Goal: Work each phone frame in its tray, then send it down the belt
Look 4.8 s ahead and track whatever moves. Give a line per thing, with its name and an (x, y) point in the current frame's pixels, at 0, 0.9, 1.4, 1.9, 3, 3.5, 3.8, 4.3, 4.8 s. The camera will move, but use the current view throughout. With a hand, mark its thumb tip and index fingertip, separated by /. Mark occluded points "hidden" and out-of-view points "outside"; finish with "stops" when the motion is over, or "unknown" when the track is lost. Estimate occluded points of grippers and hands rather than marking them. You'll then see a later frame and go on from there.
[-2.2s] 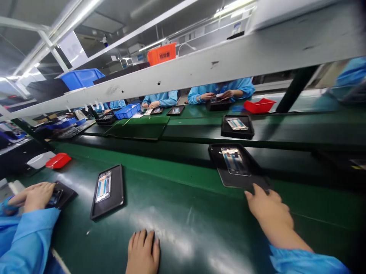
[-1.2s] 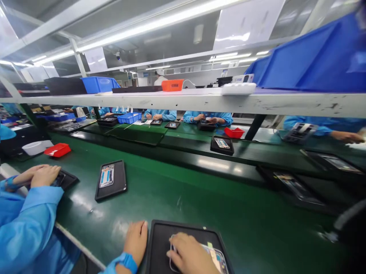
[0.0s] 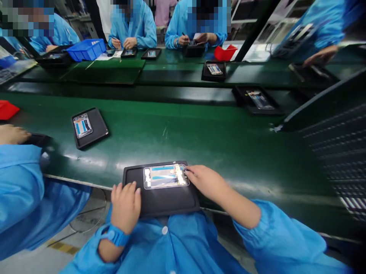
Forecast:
cream pen-shaped stick tool: hidden (199, 202) (192, 181) (192, 183) (189, 178) (187, 178) (183, 169) (182, 169) (174, 168)
left hand: (138, 192)/(137, 184) (175, 186)/(177, 185) (176, 186)/(176, 187) (175, 187)/(177, 188) (174, 173)/(176, 168) (172, 174)/(172, 175) (172, 174)/(174, 171) (170, 176)/(174, 171) (169, 178)/(173, 169)
right hand: (186, 171)/(183, 169) (183, 182)/(182, 188) (202, 172)/(200, 169) (201, 179)/(201, 173) (198, 170)/(196, 167) (194, 167)/(191, 165) (190, 159)/(188, 157) (188, 161)/(187, 158) (170, 164)/(167, 167)

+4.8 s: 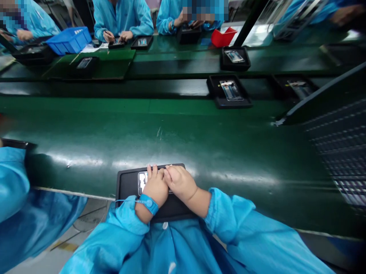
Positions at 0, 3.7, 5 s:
black tray with phone frame: (154, 193) (154, 167) (150, 189)
left hand: (165, 182)/(169, 172) (133, 174)/(136, 165) (154, 196)/(157, 189)
right hand: (165, 171)/(162, 172) (165, 170)/(165, 154) (160, 193)/(155, 193)

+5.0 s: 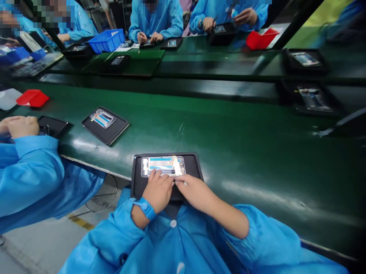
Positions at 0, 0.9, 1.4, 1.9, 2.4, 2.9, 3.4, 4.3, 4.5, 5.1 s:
black tray with phone frame: (167, 177) (166, 176) (166, 175) (165, 177) (165, 177) (163, 176) (161, 165) (161, 163) (161, 163) (164, 174)
cream pen-shaped stick tool: hidden (185, 173) (183, 173) (181, 174) (184, 170) (181, 169) hidden hidden hidden (182, 164)
left hand: (170, 183)/(174, 178) (172, 178)/(173, 177) (172, 179)/(173, 178) (172, 180)/(174, 179) (172, 177)/(173, 178) (169, 163)/(171, 159) (167, 160)/(164, 161) (163, 159)/(165, 160) (165, 158)/(163, 162) (167, 162)/(168, 162)
right hand: (177, 181)/(171, 181) (191, 167)/(192, 160) (188, 168)/(187, 163) (185, 168)/(182, 166) (190, 157)/(186, 157) (188, 157)/(186, 155) (183, 152)/(181, 148) (183, 152)/(181, 148) (183, 152)/(181, 148) (187, 150)/(183, 149)

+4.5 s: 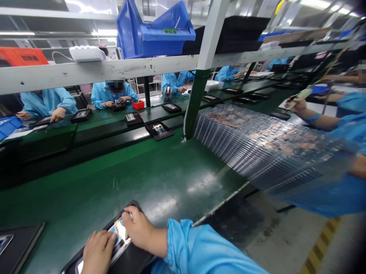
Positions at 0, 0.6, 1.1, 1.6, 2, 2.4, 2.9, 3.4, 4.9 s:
black tray with phone frame: (110, 246) (118, 259) (117, 263) (117, 260) (118, 261) (120, 261) (119, 263) (120, 260) (120, 265)
left hand: (113, 235)/(115, 239) (117, 238)/(120, 235) (118, 243)/(120, 236) (119, 242)/(120, 236) (119, 243)/(122, 235) (119, 247)/(122, 232) (125, 239)/(126, 234) stops
right hand: (124, 214)/(124, 210) (127, 209)/(127, 207) (122, 212)/(123, 207) (121, 217)/(121, 212) (120, 218)/(120, 215) (108, 234)/(109, 237) (120, 216)/(124, 215) (122, 212)/(126, 210) (123, 208)/(128, 205)

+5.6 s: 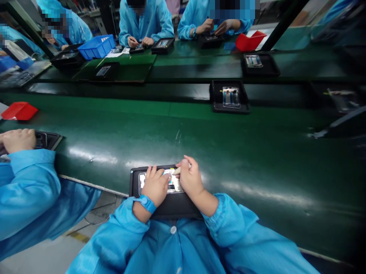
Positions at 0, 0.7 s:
right hand: (182, 161)/(181, 158) (172, 170)/(168, 168)

